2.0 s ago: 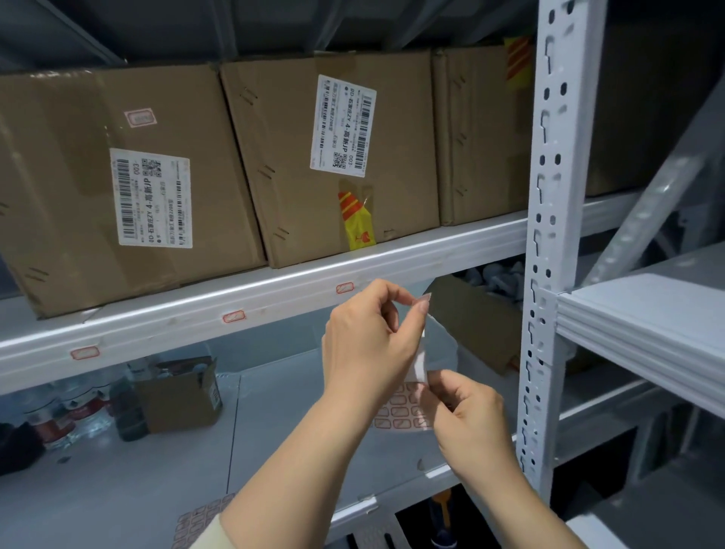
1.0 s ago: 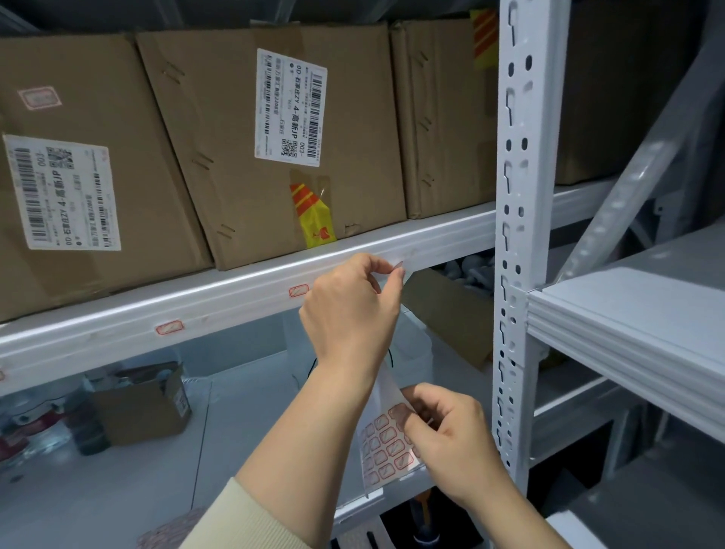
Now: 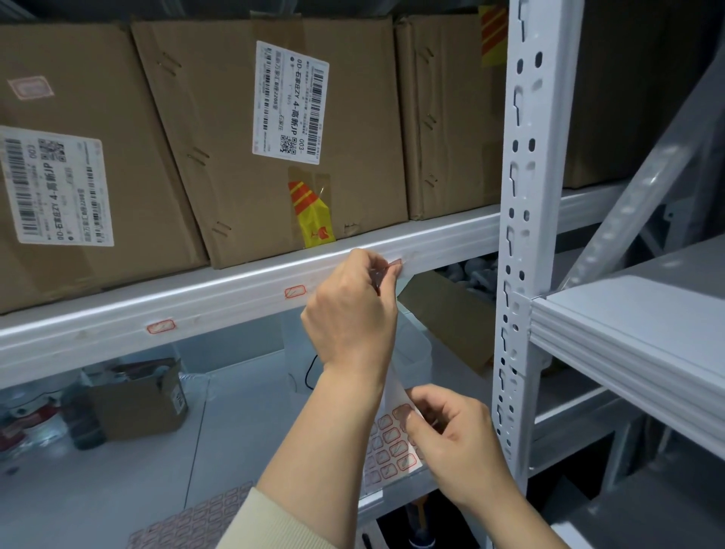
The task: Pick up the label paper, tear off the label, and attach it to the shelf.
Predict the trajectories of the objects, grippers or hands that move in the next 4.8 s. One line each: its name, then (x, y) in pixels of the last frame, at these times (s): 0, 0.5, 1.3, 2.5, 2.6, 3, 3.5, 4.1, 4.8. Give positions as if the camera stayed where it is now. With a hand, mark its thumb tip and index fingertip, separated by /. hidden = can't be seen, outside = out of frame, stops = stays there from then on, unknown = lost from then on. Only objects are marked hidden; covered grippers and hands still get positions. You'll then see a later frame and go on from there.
half-used sheet of red-bordered labels: (390, 436) (391, 436) (237, 460) outside outside outside (50, 543) (64, 533) (50, 544)
left hand: (400, 260)/(382, 270) (391, 284)/(375, 305) (186, 499)/(212, 476) outside outside outside outside outside outside
right hand: (402, 409)/(392, 415) (403, 415)/(391, 416) (275, 434)/(269, 415) outside/(23, 541) outside/(16, 542) outside outside outside/(42, 547) outside/(39, 541)

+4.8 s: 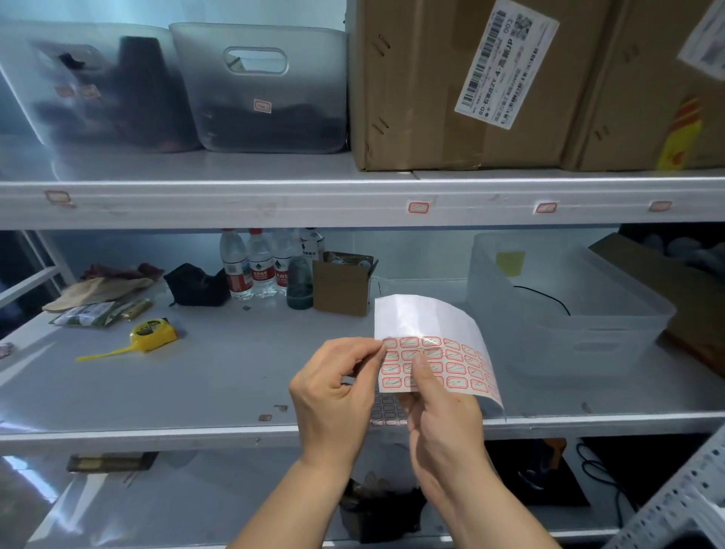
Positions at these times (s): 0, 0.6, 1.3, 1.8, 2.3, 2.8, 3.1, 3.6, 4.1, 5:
half-used sheet of red-bordered labels: (435, 348) (438, 350) (466, 355) (488, 353) (480, 373) (472, 380) (475, 380) (472, 378) (472, 377) (533, 368)
small red-bordered label: hidden (392, 350) (390, 362) (388, 422) (392, 451) (389, 445) (392, 437) (382, 434) (381, 433) hidden
left hand: (378, 348)/(380, 344) (378, 350)/(381, 355) (374, 362)/(382, 370) (381, 418)/(378, 424) (394, 453)/(383, 459) (392, 447)/(380, 451) (394, 443)/(375, 457) (384, 436)/(371, 460) (383, 435)/(370, 458) (493, 389)/(483, 374)
right hand: (414, 359)/(408, 345) (418, 359)/(410, 354) (436, 364)/(431, 360) (464, 375)/(462, 366) (466, 394)/(467, 381) (458, 398)/(460, 390) (463, 398)/(463, 388) (462, 398)/(461, 386) (459, 395)/(459, 384) (503, 403)/(500, 370)

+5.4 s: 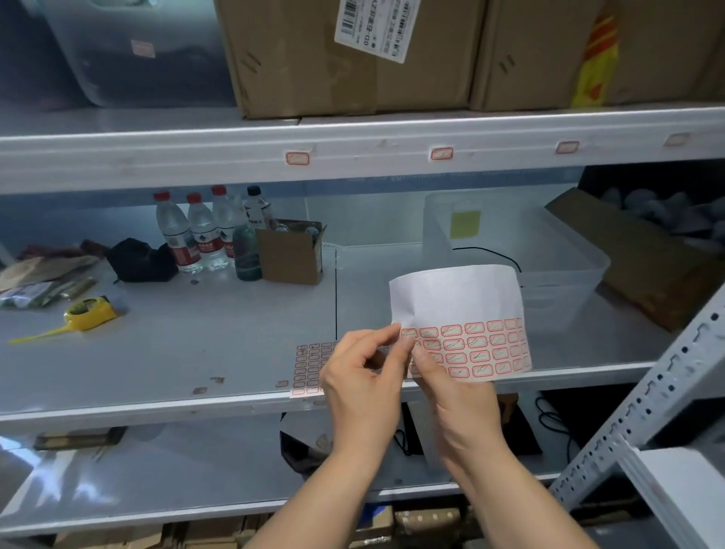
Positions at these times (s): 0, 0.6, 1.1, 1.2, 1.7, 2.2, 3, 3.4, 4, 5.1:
half-used sheet of red-bordered labels: (459, 323) (465, 324) (478, 325) (489, 326) (489, 333) (499, 332) (478, 330) (479, 336) (488, 334) (516, 327)
small red-bordered label: hidden (425, 333) (413, 336) (401, 350) (397, 410) (401, 401) (397, 398) (394, 397) hidden hidden
left hand: (406, 339)/(401, 326) (416, 337)/(416, 336) (399, 334)/(404, 340) (389, 348)/(394, 353) (398, 415)/(393, 409) (403, 406)/(399, 401) (401, 397)/(387, 397) (399, 394)/(384, 417) (416, 375)/(414, 376) (454, 332)/(449, 322)
right hand: (416, 352)/(423, 323) (430, 348)/(438, 329) (448, 345)/(461, 327) (455, 347)/(469, 329) (459, 357)/(471, 339) (470, 355)/(484, 335) (453, 354)/(463, 335) (453, 358)/(464, 338) (464, 352)/(477, 332) (487, 342)/(464, 320)

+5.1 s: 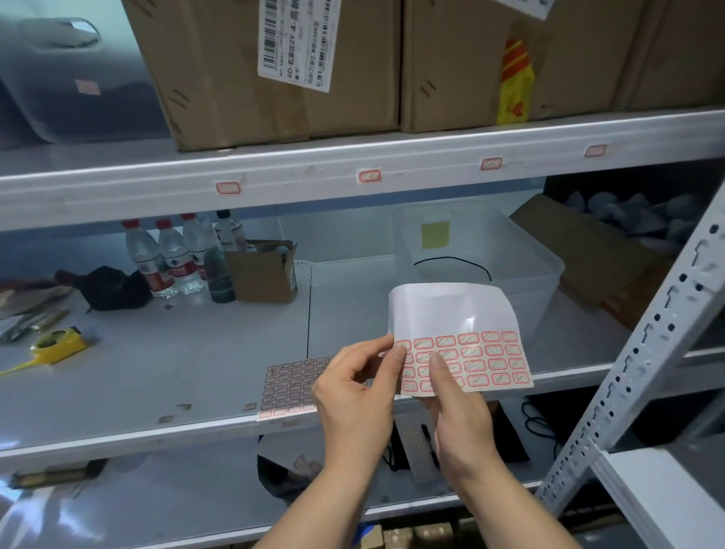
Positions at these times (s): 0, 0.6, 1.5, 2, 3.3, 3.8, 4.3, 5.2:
half-used sheet of red-bordered labels: (457, 340) (456, 336) (458, 322) (496, 321) (528, 334) (527, 332) (521, 332) (487, 309)
small red-bordered label: hidden hidden (399, 339) (387, 365) (435, 404) (434, 402) (436, 403) hidden
left hand: (399, 347)/(394, 338) (396, 346)/(392, 339) (386, 339)/(388, 344) (375, 366)/(377, 371) (435, 408)/(433, 412) (435, 405)/(432, 407) (439, 404)/(432, 410) (436, 333)/(432, 322)
right hand: (424, 357)/(412, 334) (422, 357)/(405, 338) (418, 357)/(419, 345) (456, 349)/(457, 351) (493, 355)/(506, 345) (491, 357)/(504, 349) (490, 359)/(501, 348) (444, 349)/(449, 325)

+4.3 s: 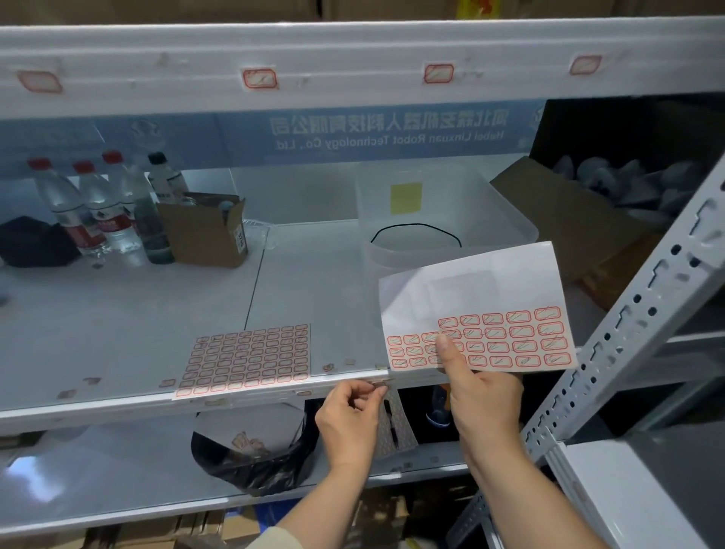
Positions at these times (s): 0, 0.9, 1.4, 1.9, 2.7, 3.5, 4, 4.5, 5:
half-used sheet of red-bordered labels: (477, 310) (430, 280) (422, 282) (406, 281) (503, 273) (564, 284) (561, 283) (548, 284) (549, 289)
small red-bordered label: hidden hidden hidden hidden (390, 325) (459, 386) (468, 383) (462, 376) (460, 374)
left hand: (384, 386)/(376, 393) (364, 307)/(361, 294) (342, 301)/(340, 288) (330, 296)/(332, 300) (375, 329)/(376, 332) (456, 394)/(453, 392) (469, 384)/(469, 389) (459, 376)/(459, 375) (457, 374)/(455, 374)
right hand: (438, 340)/(453, 328) (376, 327)/(385, 299) (378, 319)/(377, 290) (364, 321)/(358, 300) (468, 301)/(477, 304) (535, 308)/(552, 291) (539, 312)/(539, 306) (517, 311)/(529, 304) (523, 315)/(530, 304)

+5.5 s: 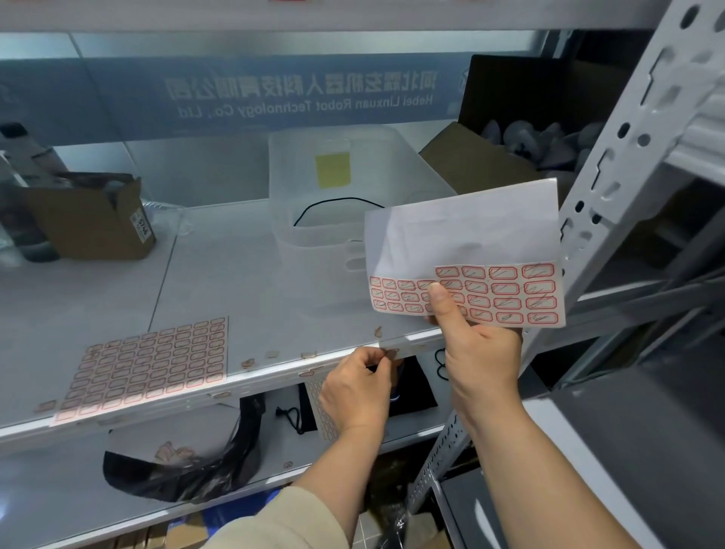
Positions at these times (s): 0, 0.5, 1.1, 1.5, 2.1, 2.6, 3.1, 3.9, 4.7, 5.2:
half-used sheet of red-bordered labels: (467, 256) (453, 250) (379, 245) (339, 244) (173, 245) (55, 255) (42, 275) (125, 334) (155, 364) (145, 368)
left hand: (383, 352)/(382, 356) (389, 376)/(379, 380) (269, 284)/(262, 262) (250, 275)/(212, 227) (49, 259)/(47, 227) outside outside (48, 351)/(49, 340) (85, 394)/(89, 376) (67, 377)/(61, 365)
right hand: (441, 287)/(452, 268) (421, 283)/(436, 265) (347, 284)/(363, 264) (300, 287)/(328, 258) (288, 258)/(270, 259) (190, 259)/(167, 259) (170, 279)/(162, 266) (199, 335)/(193, 320) (219, 364)/(232, 359) (212, 356)/(236, 348)

